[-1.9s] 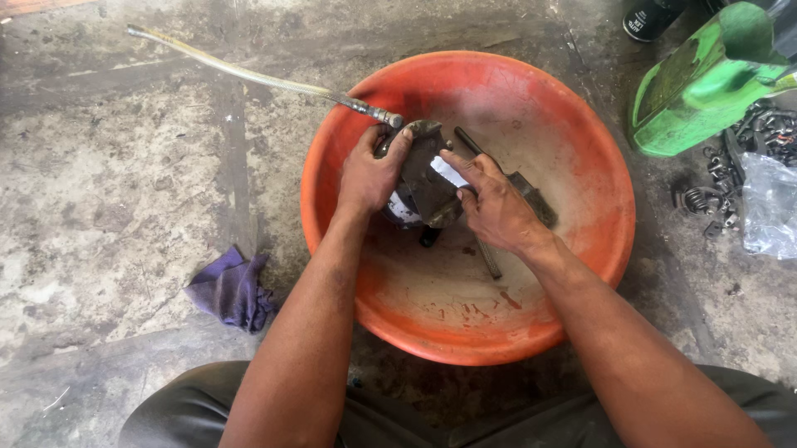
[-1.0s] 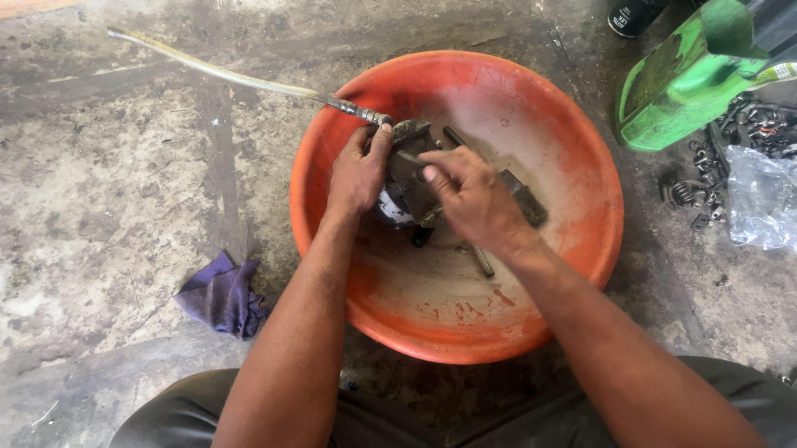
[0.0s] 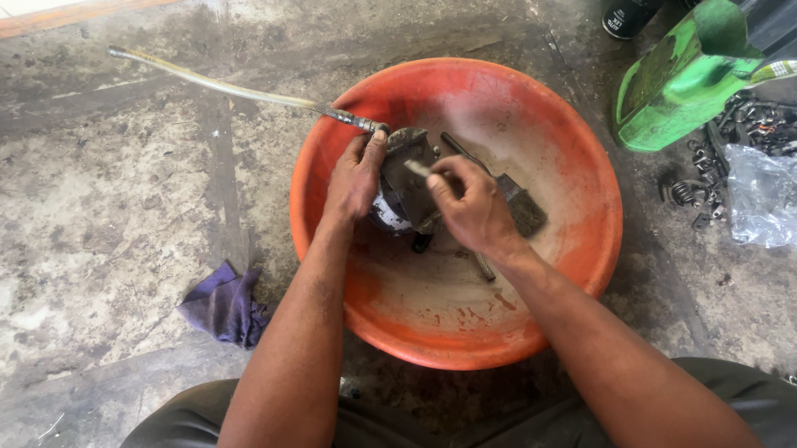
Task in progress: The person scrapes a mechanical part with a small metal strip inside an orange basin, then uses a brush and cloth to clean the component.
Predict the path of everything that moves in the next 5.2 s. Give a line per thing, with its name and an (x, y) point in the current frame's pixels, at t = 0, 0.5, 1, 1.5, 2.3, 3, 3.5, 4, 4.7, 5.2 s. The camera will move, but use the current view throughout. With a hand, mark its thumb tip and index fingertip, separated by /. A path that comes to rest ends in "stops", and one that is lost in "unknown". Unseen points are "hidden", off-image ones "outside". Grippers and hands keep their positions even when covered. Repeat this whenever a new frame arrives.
dark greasy engine part with hose: (406, 183) (405, 181) (413, 183) (405, 183) (408, 183) (408, 181) (416, 183) (437, 142) (418, 171) (429, 180)
small flat metal strip: (423, 172) (412, 191) (450, 155) (424, 175) (450, 182) (435, 192) (490, 195) (486, 239) stops
left hand: (380, 134)/(378, 135) (382, 136)/(378, 137) (383, 135)/(377, 136) (381, 139)/(379, 138) (381, 138)/(378, 137) (380, 136)/(378, 135) (405, 157)/(376, 139) (423, 115)/(401, 87) (388, 143)/(399, 134) (411, 142)/(387, 108)
right hand: (431, 178)/(434, 174) (419, 196)/(423, 184) (453, 158)/(458, 147) (436, 187)/(430, 177) (445, 183)/(447, 178) (435, 193)/(436, 191) (477, 203)/(493, 170) (453, 197)/(453, 135) (453, 190)/(464, 168) (531, 185)/(510, 123)

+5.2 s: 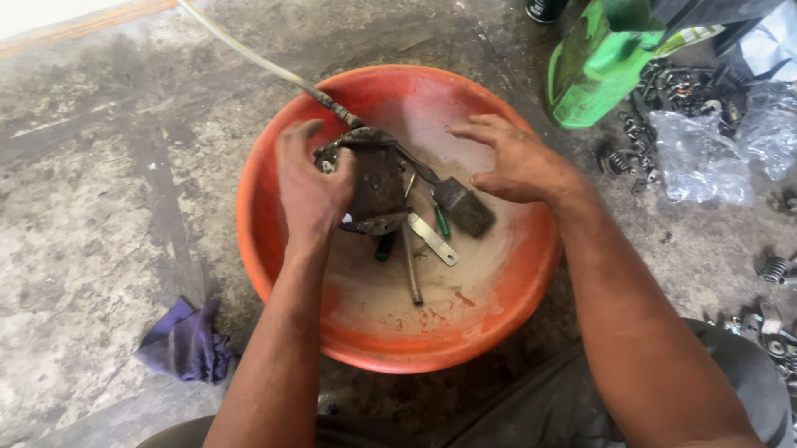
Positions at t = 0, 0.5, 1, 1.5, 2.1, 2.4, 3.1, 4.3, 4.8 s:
dark greasy engine part with hose: (371, 183) (367, 179) (372, 176) (374, 169) (296, 136) (345, 168) (383, 179) (392, 182) (392, 182)
small flat metal strip: (432, 239) (432, 239) (432, 239) (432, 239) (432, 239) (432, 239) (426, 218) (421, 160) (421, 149)
dirty dark paintbrush: (450, 193) (450, 193) (450, 193) (430, 185) (440, 188) (457, 218) stops
left hand: (346, 148)/(316, 118) (368, 184)/(338, 131) (374, 181)/(344, 133) (381, 166)/(346, 115) (287, 133)/(264, 84) (340, 159)/(327, 115) (374, 208)/(358, 142) (393, 205)/(367, 138) (392, 205)/(366, 137)
right hand: (470, 174)/(439, 117) (654, 195)/(658, 155) (677, 227)/(693, 203) (437, 215)/(428, 156) (456, 187)/(449, 179) (449, 204)/(438, 191) (444, 203)/(446, 196) (422, 163)/(433, 152) (432, 150)/(429, 150)

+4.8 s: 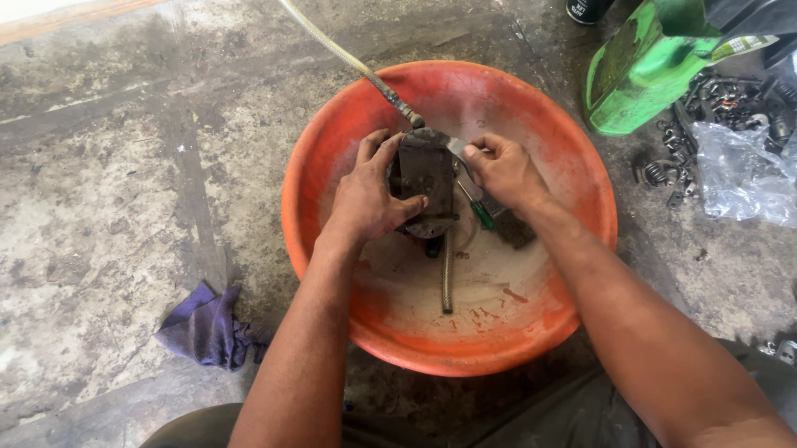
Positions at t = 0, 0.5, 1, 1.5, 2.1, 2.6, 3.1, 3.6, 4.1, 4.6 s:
small flat metal strip: (461, 151) (453, 143) (450, 141) (448, 143) (429, 141) (429, 144) (451, 148) (431, 151) (430, 149) (440, 149)
right hand: (464, 152)/(461, 152) (459, 145)/(466, 150) (456, 141)/(463, 149) (452, 141)/(462, 149) (438, 147)/(443, 147) (437, 150)/(444, 148) (452, 148)/(457, 143) (438, 156)/(445, 151) (435, 154)/(440, 145) (447, 156)/(455, 147)

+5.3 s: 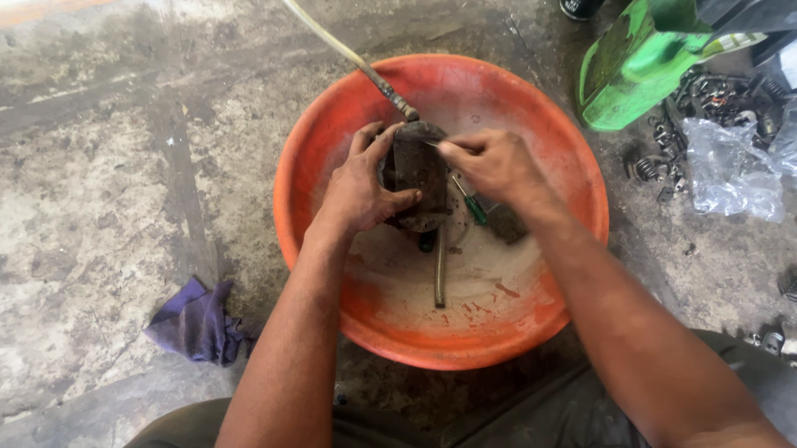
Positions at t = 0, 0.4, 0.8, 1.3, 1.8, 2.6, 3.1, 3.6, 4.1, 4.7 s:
small flat metal strip: (446, 146) (449, 133) (446, 145) (466, 147) (452, 143) (447, 144) (443, 142) (449, 148) (447, 156) (450, 165)
right hand: (443, 150)/(448, 145) (446, 145)/(451, 143) (453, 152)/(456, 152) (465, 149)/(470, 150) (452, 149)/(458, 145) (450, 152)/(457, 153) (446, 145)/(454, 158) (450, 149)/(457, 167) (445, 154)/(458, 186) (458, 165)/(462, 170)

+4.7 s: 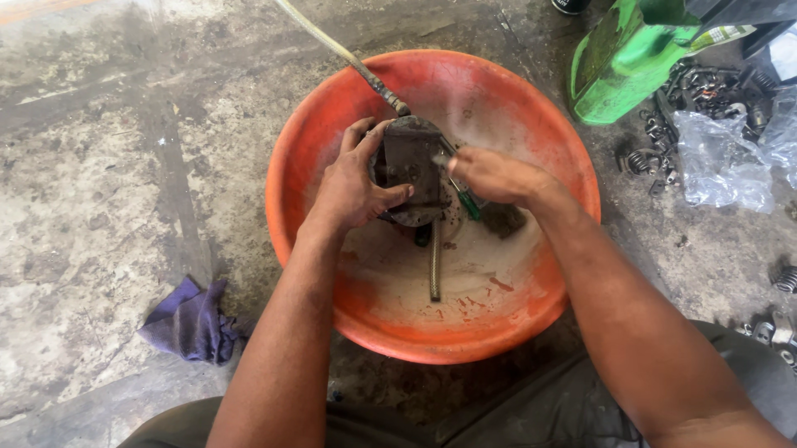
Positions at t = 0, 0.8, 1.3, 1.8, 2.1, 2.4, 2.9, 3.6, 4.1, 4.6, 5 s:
small flat metal strip: (443, 161) (432, 161) (431, 161) (441, 159) (455, 153) (452, 147) (447, 160) (438, 154) (434, 145) (414, 145) (426, 142)
right hand: (451, 161)/(456, 166) (436, 167)/(447, 181) (437, 164)/(445, 174) (440, 165)/(448, 175) (455, 155)/(471, 149) (444, 150)/(462, 138) (446, 167)/(455, 154) (432, 161)/(440, 144) (428, 152)/(442, 146) (408, 150)/(421, 143) (423, 147)/(437, 146)

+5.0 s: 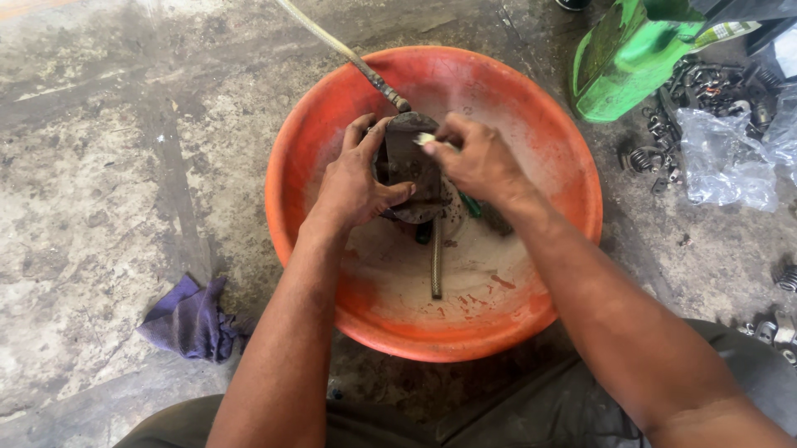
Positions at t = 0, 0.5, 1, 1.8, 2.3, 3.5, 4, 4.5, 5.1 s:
small flat metal strip: (427, 139) (448, 140) (446, 143) (450, 130) (441, 129) (408, 135) (423, 136) (412, 138) (424, 147)
right hand: (424, 144)/(438, 143) (442, 144)/(459, 145) (442, 145)/(455, 146) (444, 134)/(453, 122) (440, 133)/(446, 121) (409, 143)/(413, 120) (425, 142)/(425, 128) (412, 145)/(414, 133) (428, 152)/(436, 147)

